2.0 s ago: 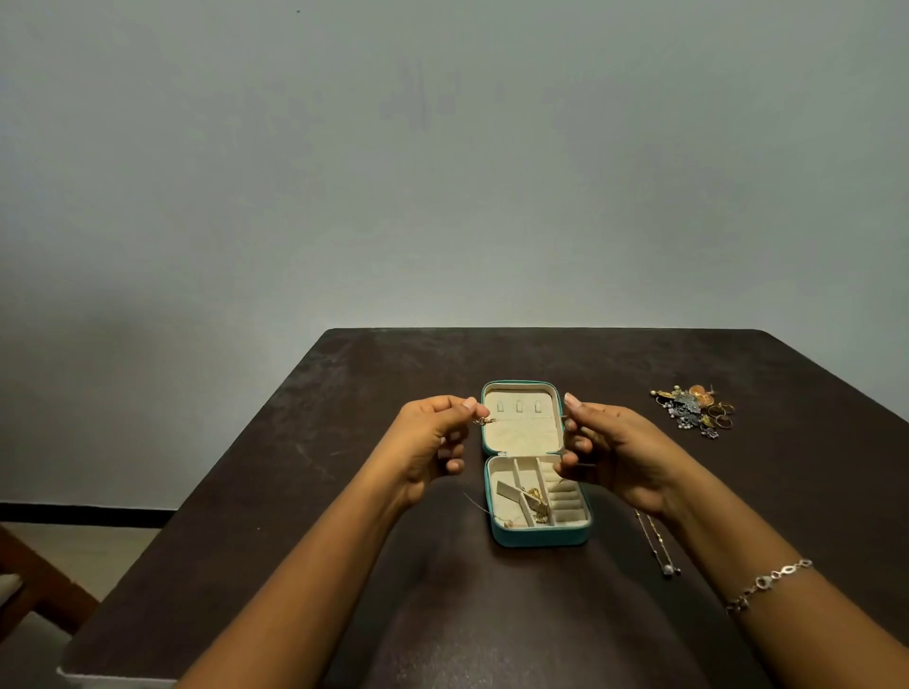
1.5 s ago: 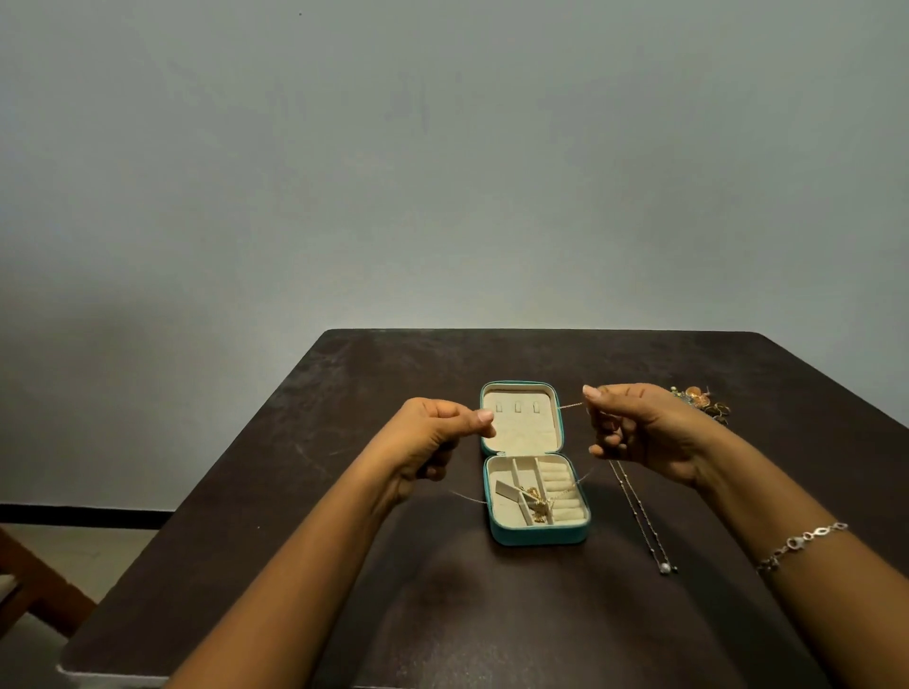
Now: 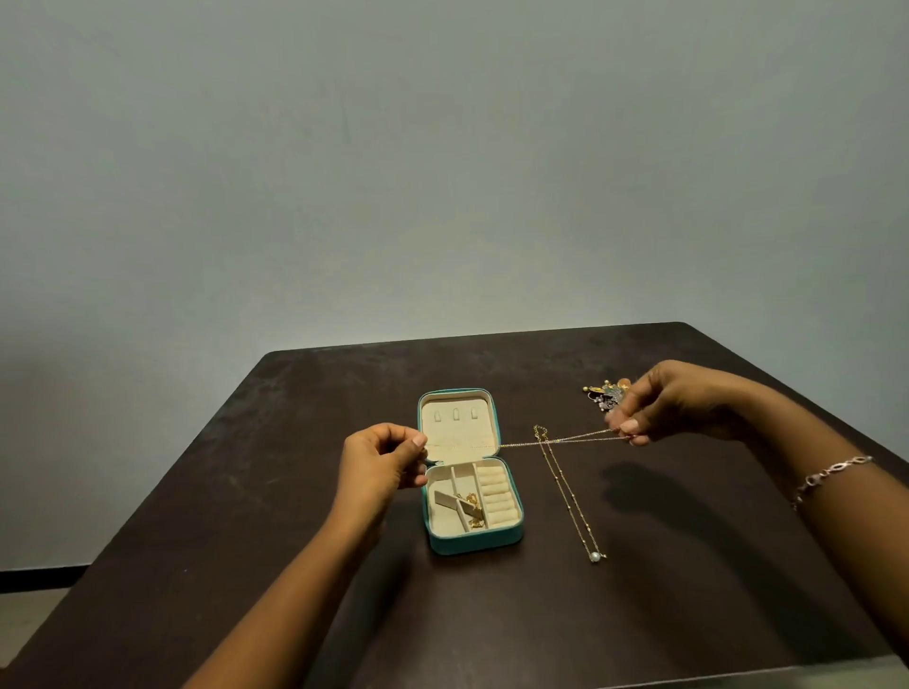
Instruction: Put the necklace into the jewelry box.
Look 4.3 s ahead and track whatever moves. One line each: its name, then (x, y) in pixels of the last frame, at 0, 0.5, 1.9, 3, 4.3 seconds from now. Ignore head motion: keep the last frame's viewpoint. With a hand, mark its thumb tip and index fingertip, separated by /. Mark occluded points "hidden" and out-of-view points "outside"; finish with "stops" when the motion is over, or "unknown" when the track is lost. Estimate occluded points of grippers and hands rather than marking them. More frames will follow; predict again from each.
gold necklace with ring pendant: (523, 445) (569, 436) (633, 471) (626, 466) (610, 478)
left hand: (418, 437)/(427, 441) (476, 468)/(487, 466) (646, 563)/(653, 562) (639, 562)/(644, 556) (624, 572)/(640, 559)
right hand: (631, 433)/(617, 431) (649, 374)/(640, 375) (603, 371)/(595, 374) (591, 378)/(579, 377) (563, 416)/(561, 415)

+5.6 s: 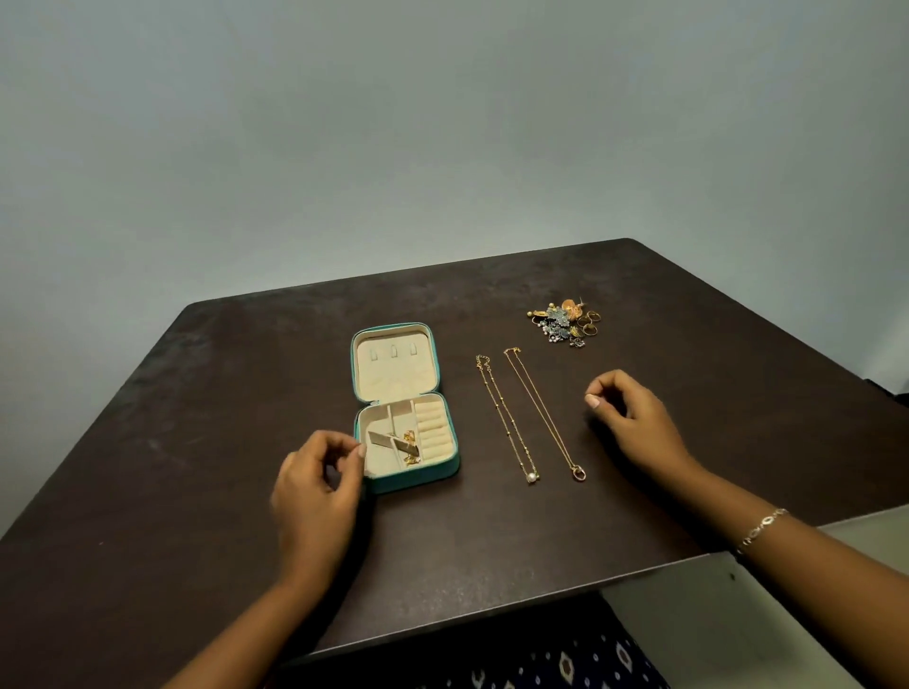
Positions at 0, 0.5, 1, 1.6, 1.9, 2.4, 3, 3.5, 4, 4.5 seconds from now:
twisted gold chain: (411, 446) (411, 446) (411, 452) (395, 419) (389, 397) (377, 367) (364, 358) (358, 371) (297, 335) (317, 337)
left hand: (356, 448)/(359, 452) (357, 444)/(358, 436) (360, 452)/(363, 441) (370, 414)/(374, 410) (384, 398)/(388, 390) (394, 399)/(390, 383) (393, 382)/(389, 372) (333, 333)/(333, 334) (179, 272)/(174, 278) (184, 298)/(174, 295)
right hand: (589, 395)/(588, 398) (488, 423)/(483, 423) (393, 438)/(395, 425) (391, 392)/(391, 396) (381, 346)/(381, 353) (365, 297)/(362, 306) (352, 283)/(348, 290) (386, 278)/(380, 300) (382, 336)/(385, 353) (430, 352)/(415, 349)

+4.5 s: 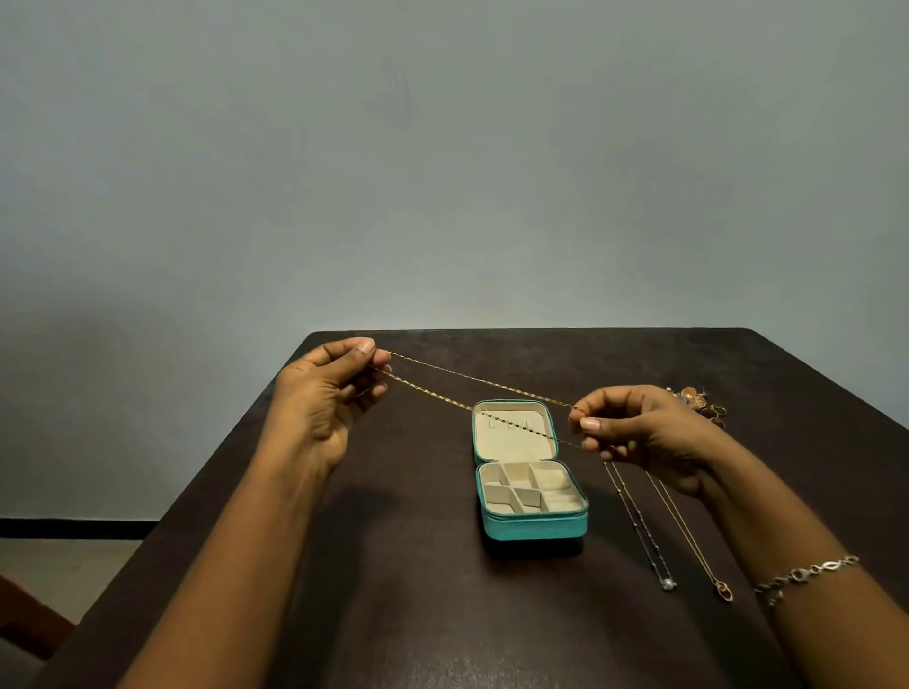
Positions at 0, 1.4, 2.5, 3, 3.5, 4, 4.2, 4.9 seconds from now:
twisted gold chain: (480, 396) (496, 472) (515, 460) (518, 471) (523, 496) (594, 518) (637, 502) (739, 463)
left hand: (373, 343)/(371, 340) (513, 429)/(499, 451) (506, 409)/(506, 446) (511, 400)/(507, 440) (526, 402)/(526, 443) (469, 414)/(485, 400) (479, 410)/(490, 399) (638, 357)/(646, 352)
right hand: (580, 428)/(570, 424) (539, 470)/(513, 441) (531, 474)/(547, 469) (542, 487)/(533, 473) (563, 478)/(555, 487) (710, 526)/(707, 531) (808, 596)/(755, 573) (786, 570)/(816, 603)

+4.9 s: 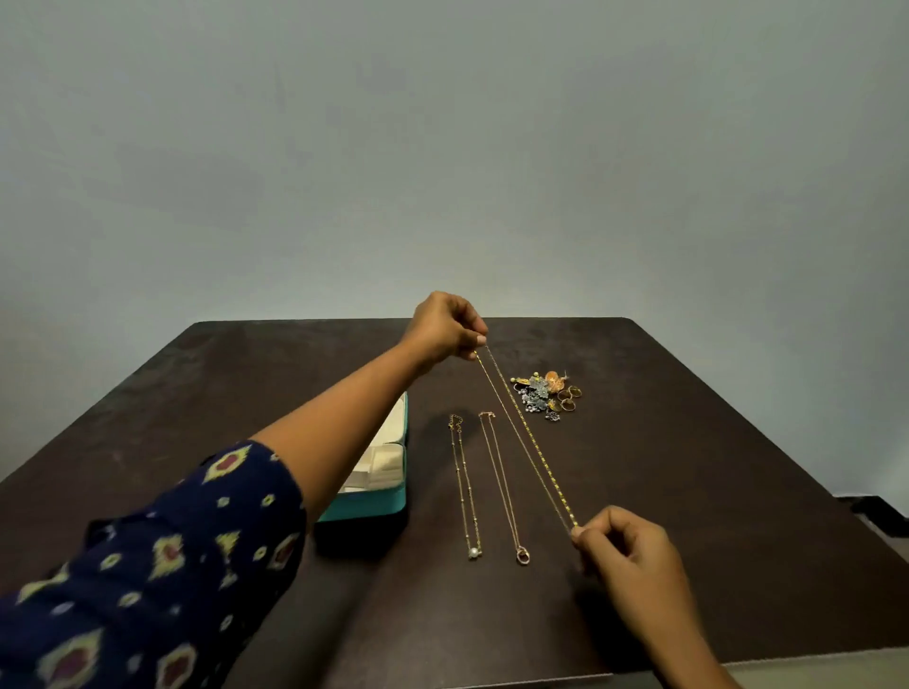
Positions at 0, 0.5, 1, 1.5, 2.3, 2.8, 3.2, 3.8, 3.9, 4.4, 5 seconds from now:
twisted gold chain: (527, 436) (535, 473) (535, 485) (529, 497) stops
beaded gold necklace with pearl: (464, 486) (464, 486) (464, 486) (464, 486) (464, 486) (464, 486) (464, 486) (464, 486) (454, 486) (421, 476) (221, 466)
left hand: (476, 341)/(478, 336) (510, 391)/(520, 383) (519, 415)/(525, 406) (527, 396)/(518, 395) (306, 422)/(307, 425) (298, 437)/(308, 424) (298, 457)/(307, 446) (298, 457)/(311, 451) (299, 456)/(313, 449) (313, 439)/(318, 420) (337, 415)/(345, 390)
right hand: (571, 532)/(581, 560) (550, 527)/(565, 551) (546, 536)/(577, 569) (563, 510)/(582, 557) (551, 535)/(575, 576) (528, 515)/(544, 542) (490, 441)/(497, 446) (457, 415)/(457, 410) (462, 405)/(458, 411) (453, 383)/(452, 388) (400, 309)/(395, 322)

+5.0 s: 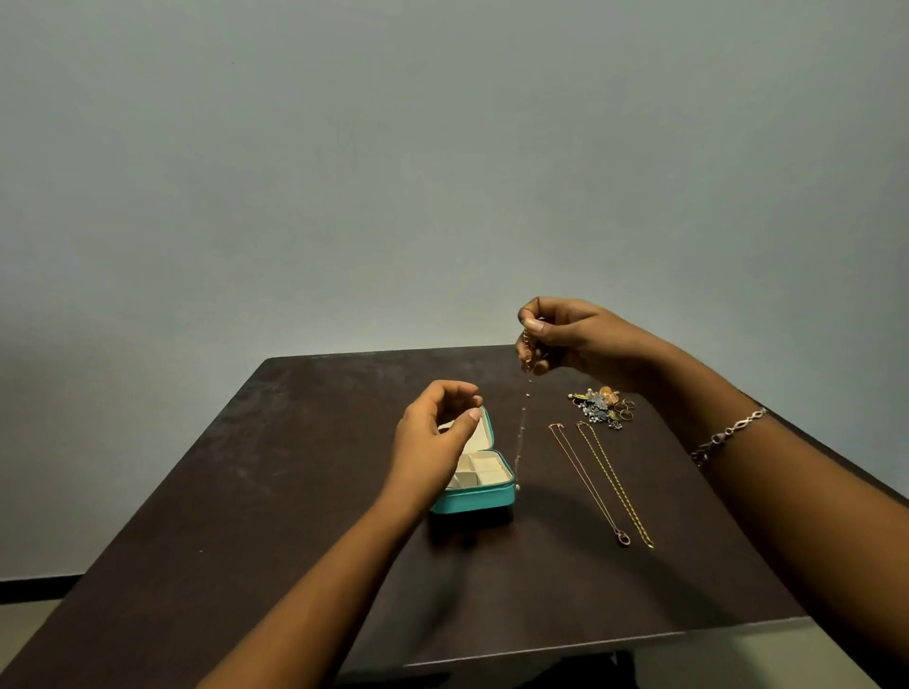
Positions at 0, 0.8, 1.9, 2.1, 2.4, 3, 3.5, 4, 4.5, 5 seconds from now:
beaded gold necklace with pearl: (524, 408) (479, 423) (485, 406) (493, 405) (488, 409) (480, 474) (466, 509) (460, 512) (481, 489) (479, 473)
left hand: (476, 411)/(481, 391) (482, 398)/(489, 387) (464, 378)/(493, 406) (460, 387)/(486, 392) (466, 400)/(478, 393) (494, 431)/(500, 414) (496, 425)/(505, 446) (474, 442)/(486, 446) (486, 476)/(480, 494) (470, 422)/(478, 436)
right hand: (524, 324)/(526, 333) (479, 294)/(481, 309) (538, 334)/(516, 315) (550, 368)/(523, 348) (552, 388)/(527, 364) (492, 487)/(495, 469) (500, 509)/(478, 467) (487, 463)/(471, 479) (527, 441)/(536, 477) (507, 488)/(499, 492)

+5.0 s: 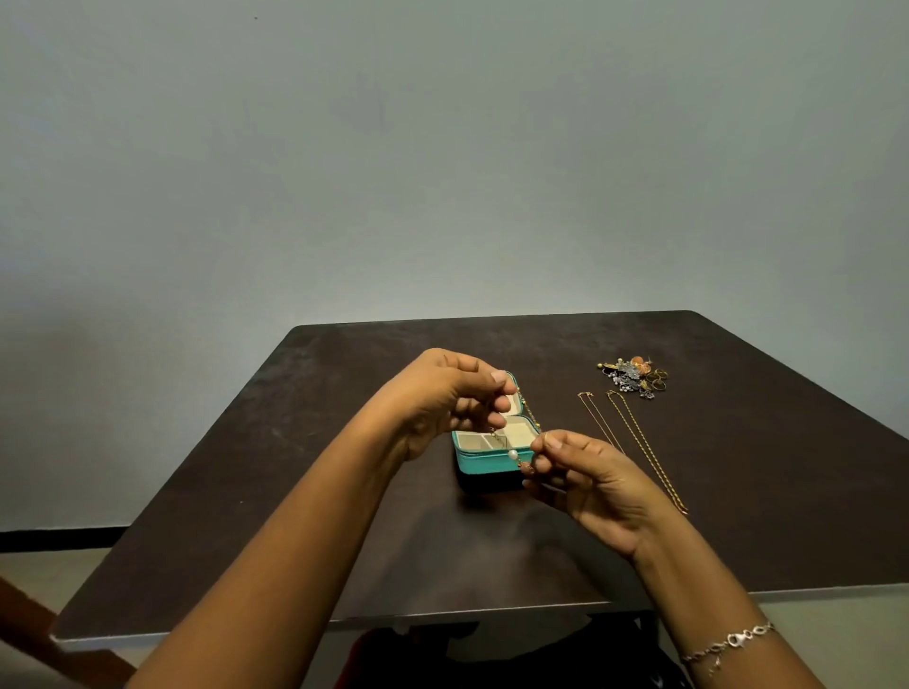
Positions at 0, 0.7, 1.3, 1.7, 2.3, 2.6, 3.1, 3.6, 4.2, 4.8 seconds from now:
beaded gold necklace with pearl: (521, 422) (489, 443) (527, 404) (506, 375) (492, 366) (481, 378) (484, 397) stops
left hand: (505, 379)/(515, 393) (504, 392)/(508, 411) (427, 385)/(432, 398) (448, 384)/(444, 397) (455, 400)/(457, 391) (457, 401)/(458, 379) (455, 403)/(461, 375) stops
right hand: (542, 446)/(534, 450) (503, 411)/(497, 400) (506, 358)/(507, 358) (502, 336)/(502, 338) (480, 330)/(481, 331) (477, 346)/(479, 345) (480, 361)/(481, 361) (487, 357)/(491, 356) stops

